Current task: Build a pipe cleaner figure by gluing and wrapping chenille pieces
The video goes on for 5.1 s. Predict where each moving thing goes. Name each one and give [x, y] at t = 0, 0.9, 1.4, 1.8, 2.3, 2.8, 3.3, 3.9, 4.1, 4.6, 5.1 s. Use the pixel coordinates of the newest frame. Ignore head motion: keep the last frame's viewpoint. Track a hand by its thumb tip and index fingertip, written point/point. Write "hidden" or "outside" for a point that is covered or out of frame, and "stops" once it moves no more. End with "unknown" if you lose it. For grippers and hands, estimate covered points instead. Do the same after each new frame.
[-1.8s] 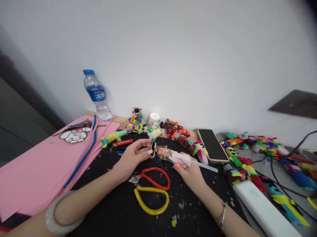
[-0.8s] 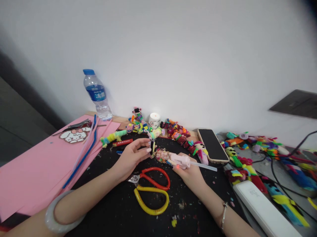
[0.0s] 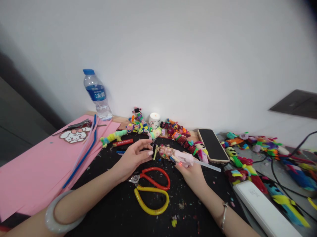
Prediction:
pink hot glue gun: [178, 156] [176, 152] [170, 155] [171, 155] [169, 150] stops
yellow, black and blue pipe cleaner bundle: [155, 152] [153, 149] [150, 146] [154, 151] [160, 159] [164, 163] [168, 158] [168, 158] [167, 159] [164, 163] [164, 164]
short yellow pipe cleaner piece: hidden hidden hidden hidden [137, 146] [137, 146] [140, 145] [146, 143] [150, 147] [162, 160] [163, 163]
left hand: [153, 152]/[153, 142] [150, 149]/[150, 140] [148, 145]/[147, 138] [151, 149]/[151, 140] [157, 160]/[159, 147] [159, 168]/[161, 154] [140, 140]/[142, 138] [145, 144]/[146, 144] [150, 147]/[152, 147] [154, 157]/[158, 159] [155, 159]/[159, 160]
right hand: [177, 162]/[177, 163] [177, 157]/[176, 150] [182, 163]/[176, 149] [179, 162]/[175, 151] [168, 170]/[166, 161] [171, 169]/[167, 165] [175, 164]/[172, 160] [175, 164]/[172, 161] [174, 164]/[171, 162] [170, 168]/[167, 164] [170, 168]/[166, 165]

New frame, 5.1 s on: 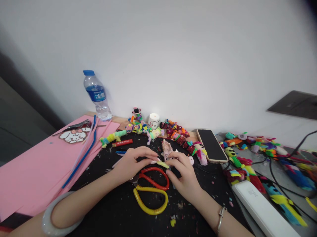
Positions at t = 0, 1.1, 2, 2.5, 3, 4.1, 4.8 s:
left hand: [154, 160]/[158, 160] [156, 165]/[159, 155] [156, 168]/[160, 167] [154, 164]/[157, 164] [155, 165]/[157, 167] [157, 166]/[160, 165] [157, 166]/[160, 165]

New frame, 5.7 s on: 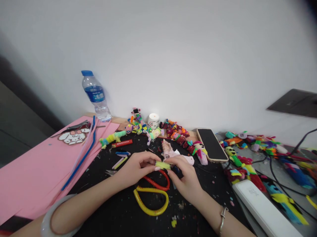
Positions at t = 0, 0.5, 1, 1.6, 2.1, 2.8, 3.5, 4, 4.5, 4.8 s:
pink hot glue gun: [169, 151] [170, 155] [180, 156] [175, 160] [175, 160] [176, 158] [174, 153] [168, 152] stops
yellow, black and blue pipe cleaner bundle: [163, 165] [165, 177] [155, 153] [153, 152] [153, 152] [153, 150] [153, 146] [162, 162] [166, 165] [167, 162]
left hand: [158, 168]/[161, 162] [160, 177]/[167, 179] [151, 155]/[152, 151] [151, 155]/[151, 150] [150, 155]/[150, 151] [148, 153]/[149, 149] [147, 150]/[146, 146] [157, 166]/[156, 158] [159, 170]/[157, 158] [149, 149]/[148, 152]
right hand: [170, 169]/[166, 163] [179, 163]/[175, 150] [175, 158]/[175, 157] [172, 163]/[174, 165] [171, 163]/[174, 165] [174, 161]/[176, 164] [178, 160]/[177, 151] [171, 168]/[169, 155] [169, 168]/[168, 165] [171, 167]/[170, 163]

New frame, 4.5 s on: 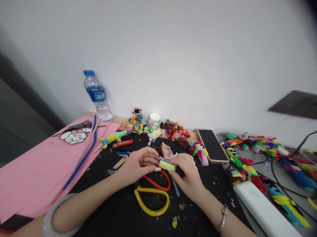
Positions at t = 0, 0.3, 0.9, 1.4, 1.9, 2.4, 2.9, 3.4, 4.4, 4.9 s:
short black pipe cleaner piece: hidden hidden hidden hidden [150, 145] [146, 148] [150, 145] [164, 160] [164, 167] [166, 167]
left hand: [160, 171]/[158, 158] [151, 149]/[149, 152] [134, 147]/[132, 143] [134, 147]/[138, 148] [146, 146]/[151, 144] [143, 151]/[149, 144] [147, 145]/[148, 142] [154, 158]/[156, 157] [157, 163]/[160, 159] [159, 164]/[161, 161]

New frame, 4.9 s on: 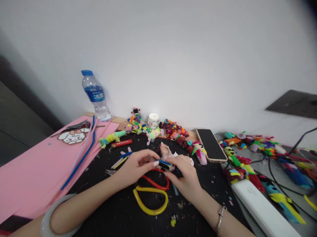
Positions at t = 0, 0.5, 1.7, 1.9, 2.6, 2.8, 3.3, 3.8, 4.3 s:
pink hot glue gun: [167, 152] [167, 152] [167, 152] [167, 152] [169, 158] [169, 158] [176, 154] [178, 160] [177, 161]
yellow, black and blue pipe cleaner bundle: [165, 165] [165, 163] [163, 162] [163, 162] [151, 148] [149, 145] [146, 146] [150, 154] [150, 154]
left hand: [158, 163]/[159, 161] [157, 163]/[159, 163] [157, 160]/[157, 159] [159, 166]/[159, 158] [151, 151]/[150, 145] [149, 146]/[148, 143] [147, 143]/[147, 143] [152, 149]/[155, 151] [151, 149]/[154, 151]
right hand: [166, 170]/[165, 162] [171, 168]/[165, 163] [169, 167]/[166, 160] [169, 166]/[166, 161] [181, 162]/[175, 149] [182, 164]/[174, 151] [176, 159]/[174, 153] [172, 164]/[175, 168] [172, 165]/[176, 170]

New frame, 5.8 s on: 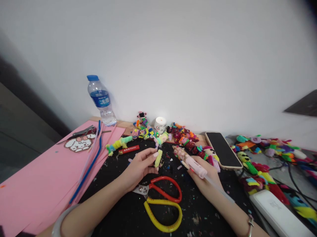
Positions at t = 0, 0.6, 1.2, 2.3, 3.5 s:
pink hot glue gun: [191, 163] [182, 160] stops
yellow, black and blue pipe cleaner bundle: [158, 159] [140, 140] [145, 146] [149, 148] [161, 158]
short blue pipe cleaner piece: [136, 164] [136, 164] [136, 164] [136, 164] [173, 171]
left hand: [159, 154]/[161, 155] [140, 139]/[139, 134] [147, 143]/[146, 141] [149, 145]/[150, 144] [161, 155]/[162, 152]
right hand: [188, 167]/[186, 161] [191, 167]/[188, 156] [192, 165]/[187, 160] [167, 200]/[157, 178] [183, 173]/[175, 172]

